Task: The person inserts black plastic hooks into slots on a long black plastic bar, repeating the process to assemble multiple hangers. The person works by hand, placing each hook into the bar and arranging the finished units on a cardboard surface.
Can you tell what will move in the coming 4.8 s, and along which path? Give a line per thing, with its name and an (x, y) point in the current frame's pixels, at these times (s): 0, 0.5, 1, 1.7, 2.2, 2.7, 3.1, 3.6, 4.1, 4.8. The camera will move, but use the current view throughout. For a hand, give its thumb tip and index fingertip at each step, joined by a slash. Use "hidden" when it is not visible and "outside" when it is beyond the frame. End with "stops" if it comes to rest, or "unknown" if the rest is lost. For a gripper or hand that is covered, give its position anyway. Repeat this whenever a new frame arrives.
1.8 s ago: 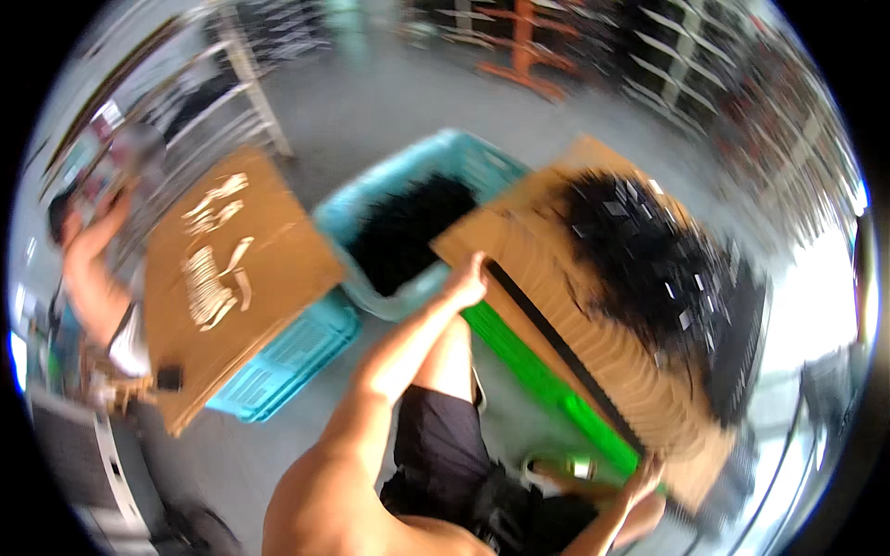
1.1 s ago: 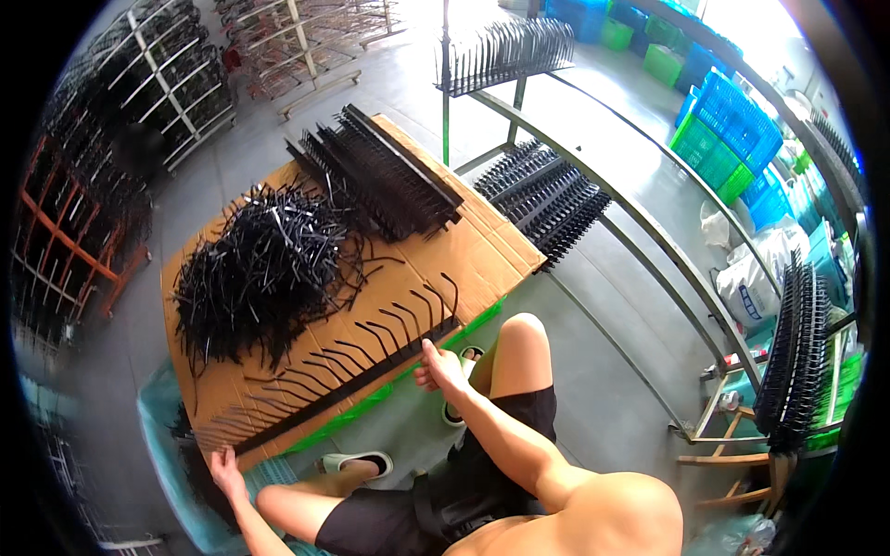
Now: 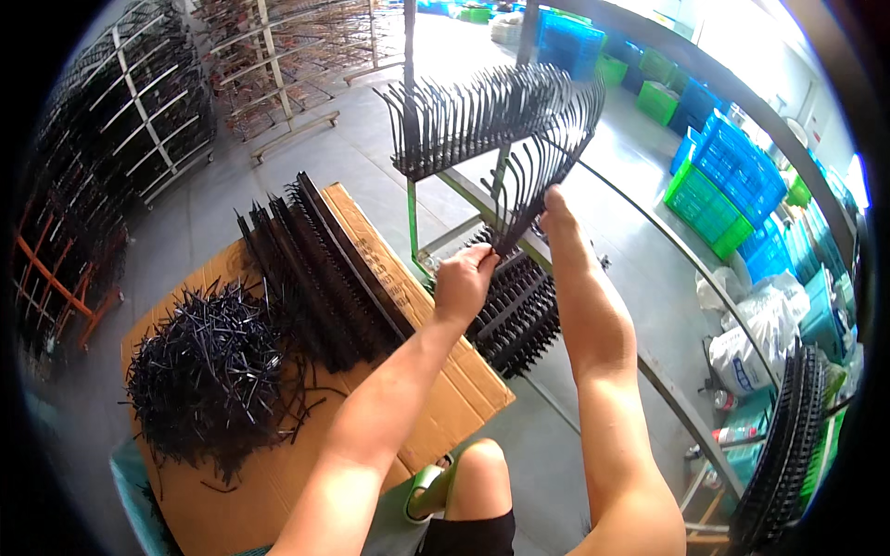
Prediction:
black bar filled with hooks: (545, 195) (492, 162) (482, 158) (482, 158) (482, 158) (482, 158) (482, 158) (482, 158) (482, 158) hidden
long black toothed bar: (356, 256) (359, 265) (361, 260) (225, 429) (299, 477) (291, 488) (303, 490) (305, 484) (297, 480) (291, 487)
left hand: (495, 255)/(489, 248) (398, 308)/(375, 290) (418, 343)/(398, 322) (253, 493)/(259, 465) (238, 531)/(227, 529) (218, 519)/(219, 517) (242, 520)/(242, 518) (240, 512)/(237, 511) (224, 506)/(222, 505) (221, 511)/(221, 513)
right hand: (545, 190)/(541, 192) (492, 175)/(495, 164) (373, 267)/(387, 269) (344, 449)/(338, 441) (361, 473)/(349, 470) (228, 476)/(222, 476) (239, 459)/(239, 451) (291, 459)/(293, 442) (228, 476)/(233, 474) (207, 508)/(212, 502)

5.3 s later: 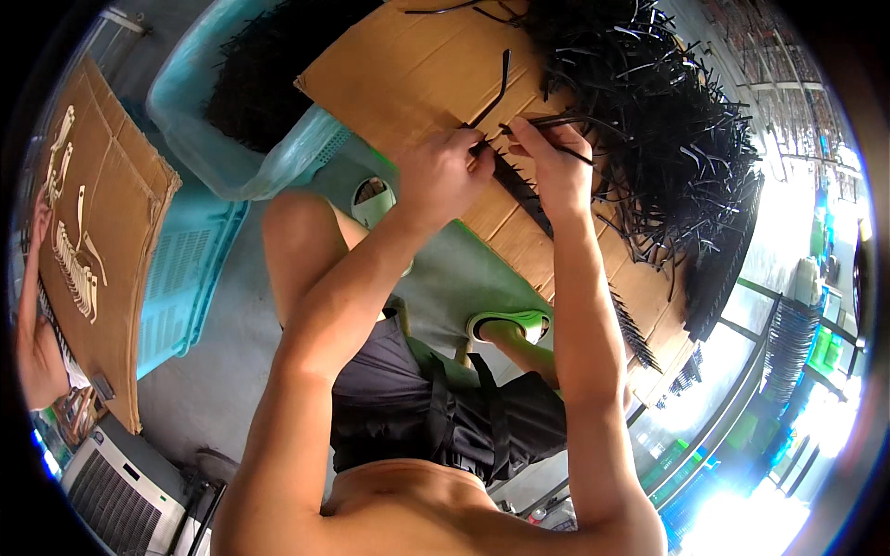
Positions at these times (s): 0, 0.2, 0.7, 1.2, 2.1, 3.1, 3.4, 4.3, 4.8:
long black toothed bar: (556, 239) (553, 237) (548, 222) (559, 223) (565, 239) (558, 242) (561, 246) (529, 212) (534, 229)
curved black plastic hook: (494, 97) (439, 54) stops
curved black plastic hook: (549, 122) (546, 129) (521, 129) (500, 129) (458, 61) stops
curved black plastic hook: hidden hidden hidden hidden (554, 129) (477, 73) stops
curved black plastic hook: hidden hidden hidden hidden (558, 151) (574, 150) (545, 146) (499, 91) (499, 91)
left hand: (485, 145)/(477, 140) (488, 147)/(481, 140) (488, 155)/(488, 155) (504, 159)/(496, 154) (499, 154)/(493, 155) (515, 165)/(504, 167) (512, 164)/(500, 167) (491, 145)/(482, 132) (491, 150)/(483, 147)
right hand: (518, 123)/(515, 120) (513, 132)/(511, 123) (512, 144)/(515, 138) (528, 135)/(531, 137) (516, 133)/(523, 136) (543, 153)/(545, 147) (525, 162)/(525, 156) (523, 168)/(543, 159) (540, 131)/(534, 136)

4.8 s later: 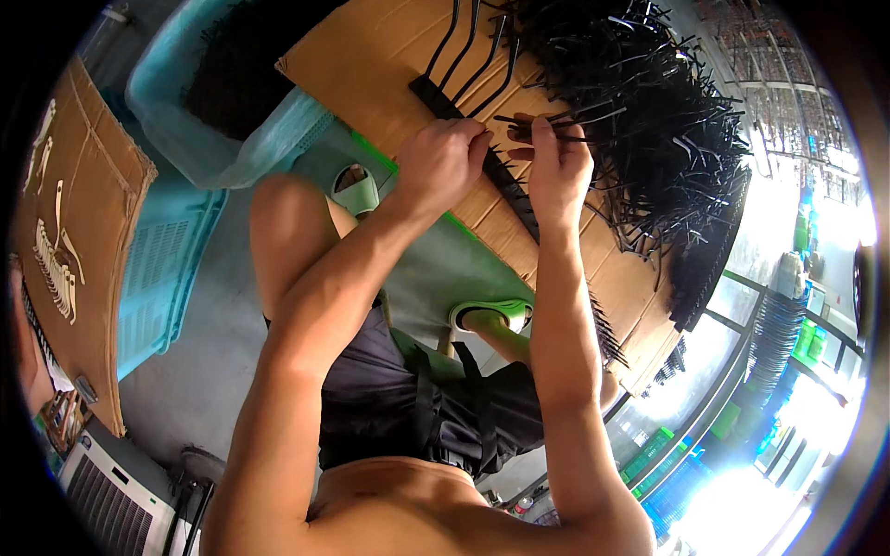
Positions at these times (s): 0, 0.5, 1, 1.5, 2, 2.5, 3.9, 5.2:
long black toothed bar: (528, 220) (529, 216) (526, 216) (531, 216) (526, 209) (522, 204) (517, 195) (506, 185)
curved black plastic hook: (556, 124) (555, 114) (556, 117) (477, 30) stops
curved black plastic hook: (556, 138) (557, 136) (555, 147) (575, 153) (547, 120) (499, 45) stops
curved black plastic hook: hidden hidden hidden hidden hidden (569, 118) (515, 62) (515, 62)
curved black plastic hook: hidden hidden hidden hidden hidden hidden (564, 147) (533, 86)
left hand: (486, 137)/(478, 134) (487, 135)/(478, 137) (484, 136)/(475, 138) (497, 153)/(489, 146) (483, 143)/(473, 142) (494, 148)/(485, 146) stops
right hand: (539, 119)/(532, 124) (519, 113)/(518, 112) (509, 122)/(512, 121) (531, 142)/(542, 128) (534, 139)/(535, 114) (531, 128)/(530, 127) (528, 150)/(531, 158) (565, 124)/(561, 111)

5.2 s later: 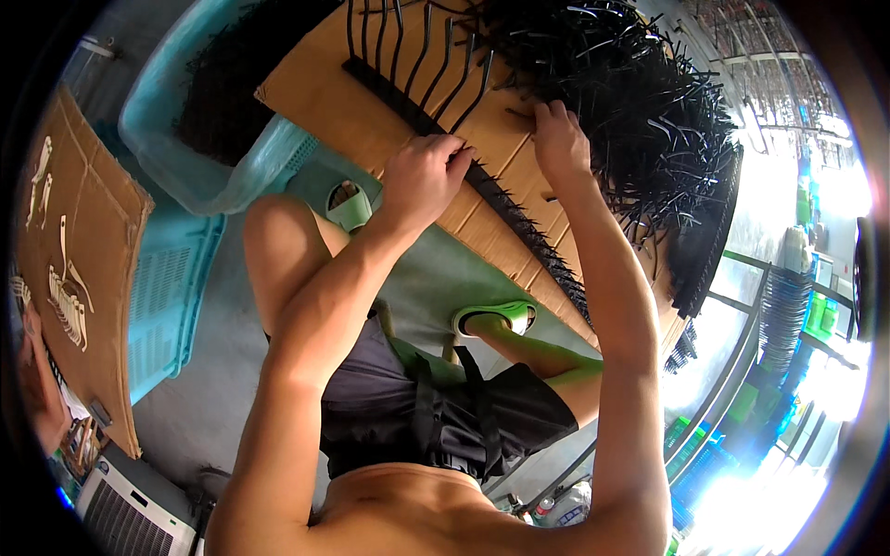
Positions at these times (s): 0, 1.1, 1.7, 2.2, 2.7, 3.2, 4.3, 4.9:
curved black plastic hook: hidden (533, 121) (487, 100) stops
curved black plastic hook: hidden hidden hidden (530, 117) (525, 119) (525, 119) (546, 142) (522, 164)
curved black plastic hook: hidden hidden hidden hidden hidden (528, 131) hidden (539, 146)
left hand: (469, 152)/(458, 146) (467, 149)/(459, 150) (470, 151)/(456, 143) (472, 156)/(462, 149) (475, 154)/(466, 148) (469, 151)/(464, 151) (483, 167)/(472, 170) (480, 166)/(468, 160)
right hand: (543, 121)/(538, 108) (492, 136)/(497, 137) (564, 104)/(580, 108) (518, 98)/(520, 104) (512, 121)/(509, 116) (494, 126)/(500, 126) (509, 144)/(513, 139) (543, 147)/(548, 135)

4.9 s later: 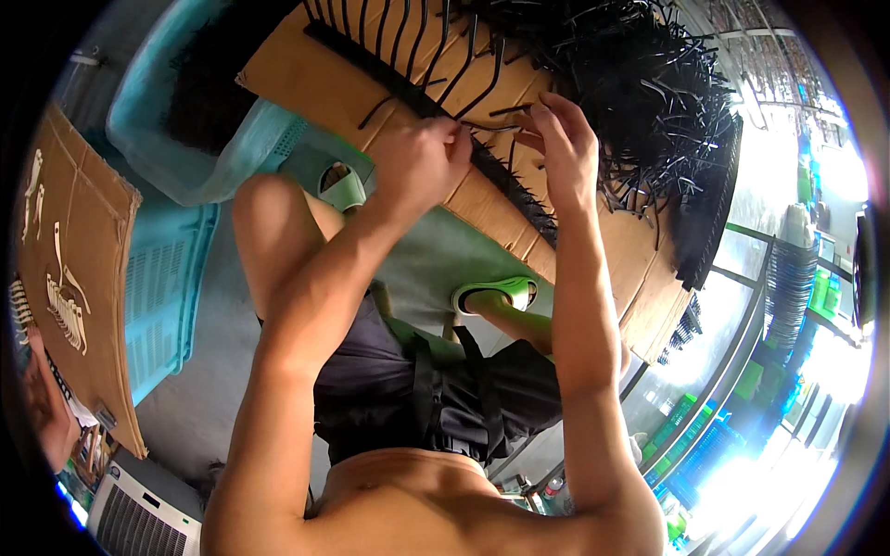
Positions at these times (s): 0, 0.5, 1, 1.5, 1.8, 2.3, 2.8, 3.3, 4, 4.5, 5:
long black toothed bar: (470, 149) (464, 140) (464, 139) (464, 139) (464, 137) stops
curved black plastic hook: (509, 126) (510, 125) (510, 125) (512, 126) (511, 126) (491, 79) stops
curved black plastic hook: (526, 108) (519, 117) (518, 120) (521, 121) (520, 122) (507, 99) (465, 58) stops
curved black plastic hook: hidden hidden hidden hidden hidden hidden hidden (551, 112) (546, 136) (479, 74) (479, 74)
curved black plastic hook: hidden hidden hidden hidden hidden hidden hidden hidden (561, 122) (570, 142) (562, 138)
left hand: (468, 136)/(456, 131) (474, 136)/(466, 136) (473, 136)/(465, 138) (473, 136)/(466, 136) (472, 135)/(466, 136) (477, 133)/(466, 130) (489, 151)/(478, 146) (485, 148)/(477, 140) (480, 146)/(472, 145) (496, 163)/(480, 164) (490, 164)/(482, 166)
right hand: (533, 113)/(538, 102) (515, 117)/(527, 103) (519, 118)/(531, 106) (522, 117)/(533, 106) (512, 119)/(522, 109) (476, 92)/(464, 86) (517, 127)/(520, 131) (533, 120)/(535, 116) (533, 129)/(533, 118) (538, 142)/(534, 138) (522, 143)/(525, 148)

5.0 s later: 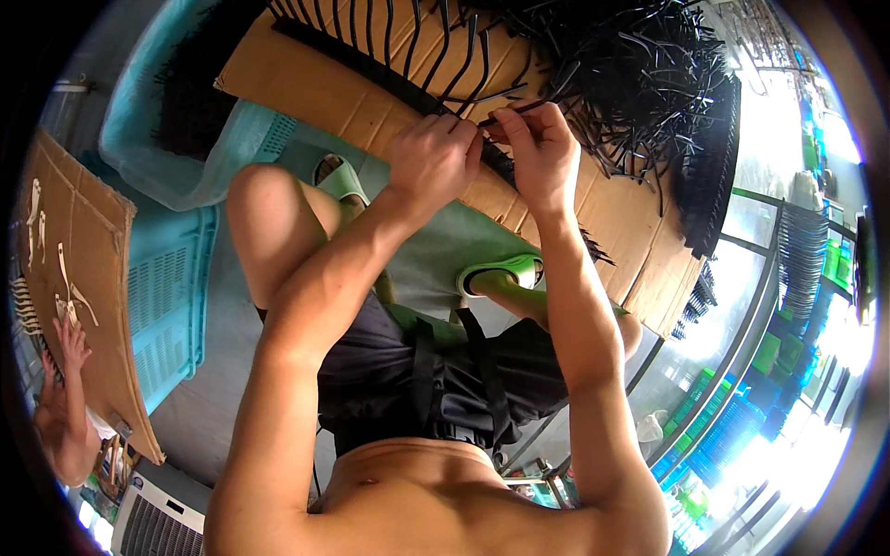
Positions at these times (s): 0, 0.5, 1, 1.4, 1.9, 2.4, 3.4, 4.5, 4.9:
long black toothed bar: (437, 111) (419, 105) (425, 112) (415, 100) (428, 112) stops
curved black plastic hook: (540, 100) (458, 66) (466, 68) stops
curved black plastic hook: hidden hidden hidden (545, 108) (511, 85) (508, 105) (458, 68) stops
curved black plastic hook: hidden hidden hidden hidden hidden (525, 111) (539, 121) (481, 86) (481, 86)
curved black plastic hook: hidden hidden hidden hidden hidden hidden (563, 113) (544, 126) (511, 108)
left hand: (473, 137)/(465, 140) (440, 112)/(425, 113) (459, 125)/(449, 121) (445, 110)/(436, 107) (463, 125)/(448, 121) (456, 130)/(450, 121) (472, 144)/(461, 135) stops
right hand: (502, 112)/(507, 117) (520, 95)/(502, 75) (550, 78)/(566, 85) (555, 83)/(562, 87) (507, 84)/(514, 94) (492, 111)/(490, 108) (527, 111)/(520, 117) (505, 117)/(508, 115) (474, 135)/(478, 118)

